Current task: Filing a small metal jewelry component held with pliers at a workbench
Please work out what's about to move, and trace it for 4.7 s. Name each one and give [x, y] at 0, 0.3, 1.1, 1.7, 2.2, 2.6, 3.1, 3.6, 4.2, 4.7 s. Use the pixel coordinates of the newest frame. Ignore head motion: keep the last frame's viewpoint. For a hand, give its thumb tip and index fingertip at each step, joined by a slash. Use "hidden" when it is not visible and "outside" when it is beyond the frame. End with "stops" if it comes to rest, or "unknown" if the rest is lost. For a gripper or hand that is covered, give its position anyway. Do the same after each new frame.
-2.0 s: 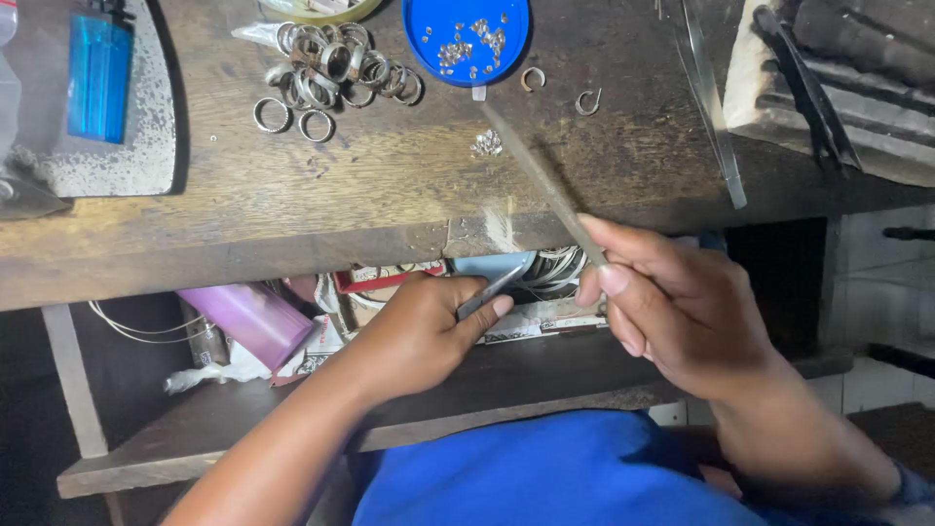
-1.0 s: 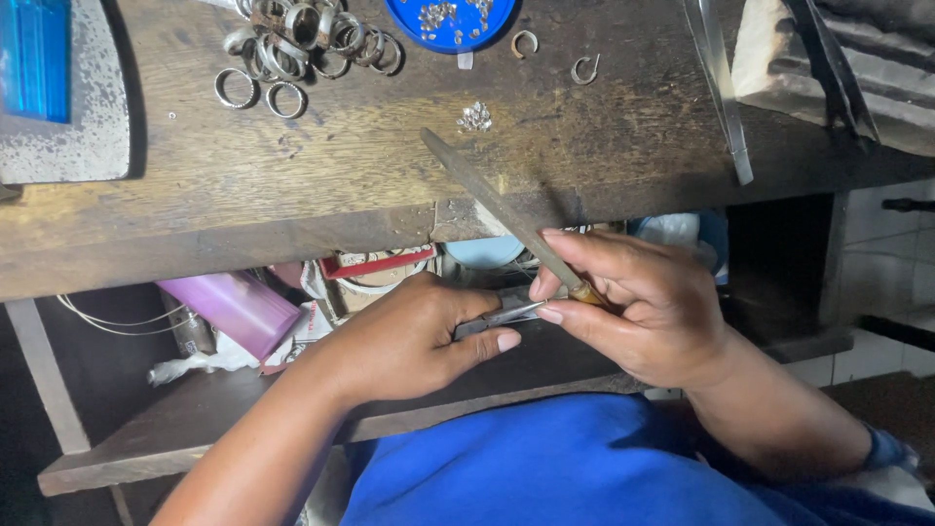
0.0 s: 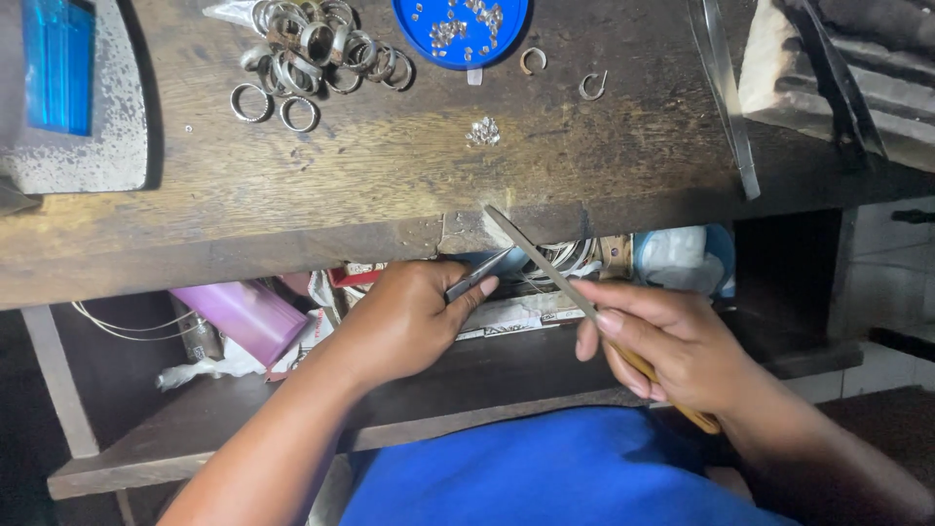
metal file with wooden handle: [593, 314] [603, 318] [573, 248] [590, 171] [600, 155] [594, 147] [597, 146] [597, 147] [591, 106] [530, 81]
needle-nose pliers: [470, 279] [469, 280] [479, 315] [420, 169] [382, 189] [381, 186] [379, 176] [380, 186] [372, 173] [354, 162]
left hand: [492, 285]/[447, 318] [492, 285]/[442, 319] [505, 327]/[477, 333] [480, 188]/[459, 243] [453, 200]/[453, 242] [458, 198]/[426, 255] [453, 193]/[431, 240] [454, 203]/[432, 248] [444, 188]/[418, 239] [423, 176]/[402, 230]
right hand: [606, 324]/[573, 279] [617, 329]/[585, 284] [549, 285]/[542, 190] [579, 189]/[564, 96] [596, 178]/[577, 98] [587, 173]/[573, 81] [576, 179]/[576, 75] [581, 178]/[579, 81] [563, 154]/[588, 30] [506, 109]/[518, 8]

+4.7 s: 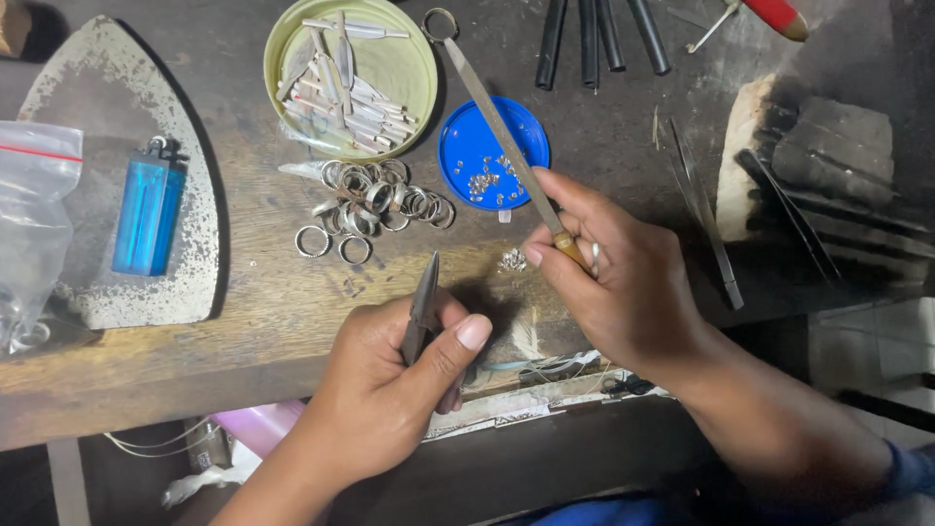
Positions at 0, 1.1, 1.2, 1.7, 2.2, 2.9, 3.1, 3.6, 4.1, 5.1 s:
metal file with wooden handle: [555, 226] [664, 224] [659, 218] [650, 213] [653, 232] stops
needle-nose pliers: [422, 311] [412, 319] [411, 320] [409, 323] [416, 324] [457, 362] [442, 340] [442, 324] [441, 328] [445, 373]
open silver hoop with post: [600, 221] [600, 221] [600, 221] [600, 221] [607, 259] [525, 343] [515, 339] [510, 337] [516, 333] [524, 339]
left hand: [484, 325]/[462, 368] [479, 330]/[456, 380] [478, 331]/[456, 381] [478, 331]/[460, 383] [482, 334]/[464, 380] [524, 359]/[515, 356] [504, 350]/[499, 370] [501, 344]/[498, 361] [508, 347]/[514, 335] [519, 359]/[514, 359]
right hand: [535, 249]/[546, 174] [664, 232]/[653, 190] [666, 237]/[648, 193] [650, 233]/[638, 201] [629, 255]/[606, 248] [536, 339]/[539, 363] [541, 340]/[524, 352] [525, 356]/[520, 349] [532, 354]/[525, 342] [529, 333]/[514, 317]

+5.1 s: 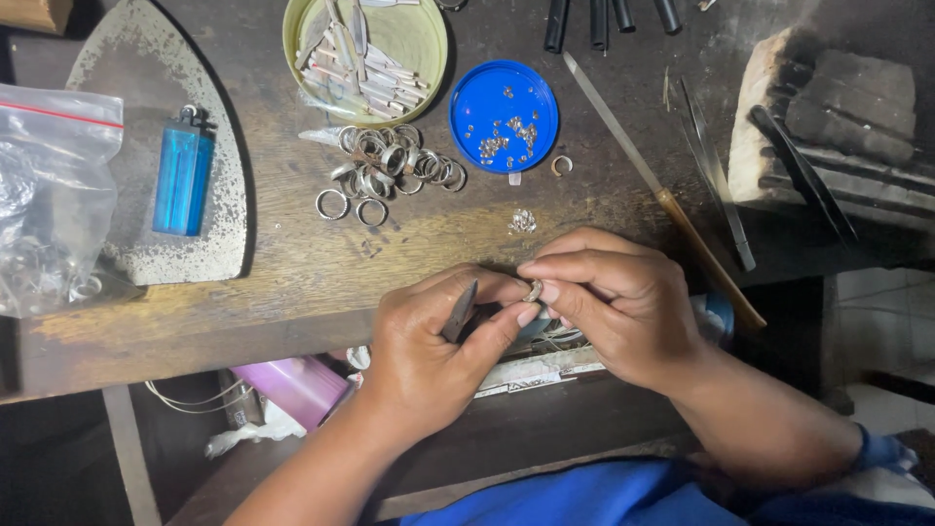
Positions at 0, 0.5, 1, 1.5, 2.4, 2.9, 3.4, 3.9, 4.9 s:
needle-nose pliers: [457, 317] [461, 311] [456, 302] [424, 275] [424, 274] [423, 271] [420, 273] [455, 296] [481, 319]
open silver hoop with post: [533, 291] [535, 288] [534, 284] [598, 154] hidden hidden [600, 158] [573, 303] [557, 319]
left hand: [527, 303]/[522, 305] [528, 305]/[522, 300] [526, 305]/[521, 284] [496, 281]/[500, 270] [489, 277]/[499, 280] [492, 278]/[502, 270] [491, 282]/[499, 271] [533, 311]/[529, 278] [554, 320]/[551, 312]
right hand: [538, 284]/[523, 269] [543, 280]/[528, 269] [543, 286]/[539, 279] [629, 165]/[619, 136] [524, 144]/[467, 138] [588, 160]/[570, 126] [606, 161]/[594, 151] [584, 320]/[593, 300] [556, 330]/[564, 320]

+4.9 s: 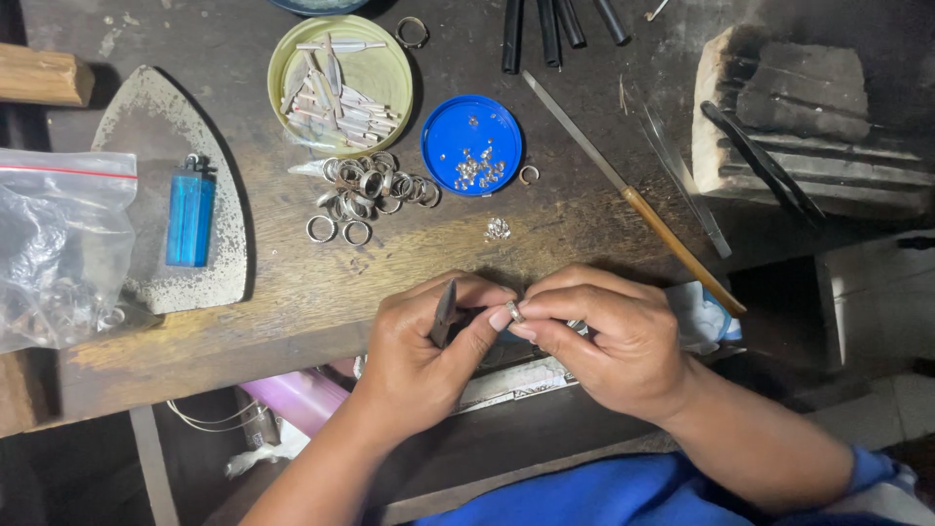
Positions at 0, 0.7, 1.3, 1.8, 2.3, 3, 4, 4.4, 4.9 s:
open silver hoop with post: [514, 311] [512, 306] [509, 305] [508, 303] [506, 305] [514, 301] [513, 304] [514, 307] [576, 235]
right hand: [515, 322]/[520, 312] [509, 319]/[521, 309] [506, 319]/[518, 305] [506, 317]/[512, 308] [509, 315]/[514, 302] [526, 298]/[519, 283] [529, 300]/[512, 285] [527, 315]/[515, 289] [580, 242]/[578, 222]

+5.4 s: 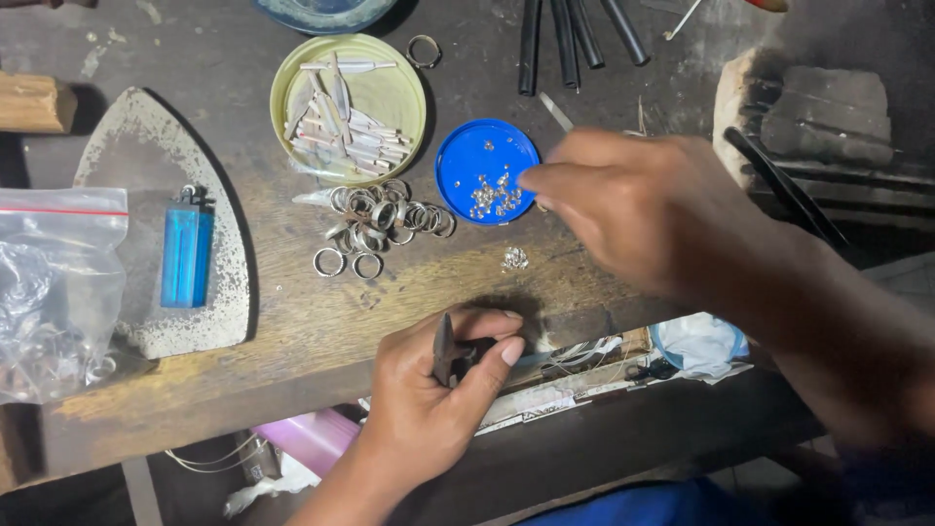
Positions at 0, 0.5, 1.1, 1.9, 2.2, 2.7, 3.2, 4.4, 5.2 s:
needle-nose pliers: [443, 352] [444, 351] [444, 352] [437, 349] [434, 350] [432, 348] [428, 351] [521, 410] [541, 389]
open silver hoop with post: [544, 205] hidden hidden hidden hidden [587, 206] stops
left hand: [514, 343]/[514, 330] [513, 344]/[513, 334] [514, 344]/[514, 332] [511, 342]/[508, 330] [510, 343]/[507, 330] [512, 341]/[509, 329] [511, 338]/[513, 328] [585, 418]/[583, 396] [577, 396]/[576, 385]
right hand: [552, 201]/[525, 183] [516, 194]/[466, 192] [547, 216]/[510, 218] [533, 200]/[512, 198] [596, 242]/[557, 234] [612, 258]/[586, 242] [611, 242]/[585, 224] [639, 283]/[640, 290] [605, 294]/[616, 266]

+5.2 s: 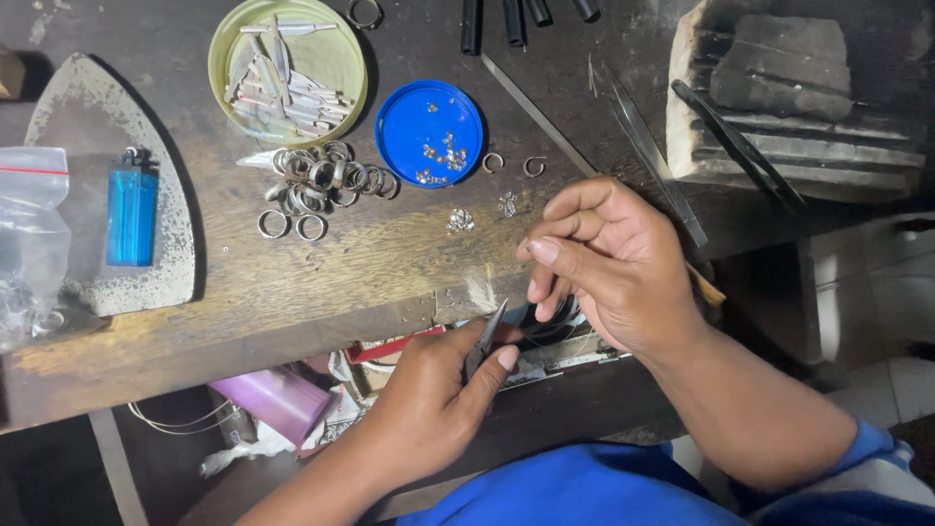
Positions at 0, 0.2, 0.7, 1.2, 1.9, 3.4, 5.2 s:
needle-nose pliers: [481, 346] [481, 344] [481, 336] [485, 336] [484, 342] [487, 346] [491, 325]
left hand: [513, 352]/[518, 343] [508, 349]/[506, 348] [499, 346]/[496, 346] [499, 348]/[503, 335] [497, 353]/[500, 334] [500, 358]/[492, 358] [490, 344]/[487, 352]
right hand: [536, 247]/[549, 219] [534, 259]/[547, 225] [515, 286]/[533, 245] [517, 289]/[532, 249] [521, 297]/[530, 255] [525, 322]/[512, 306] outside/[691, 72]

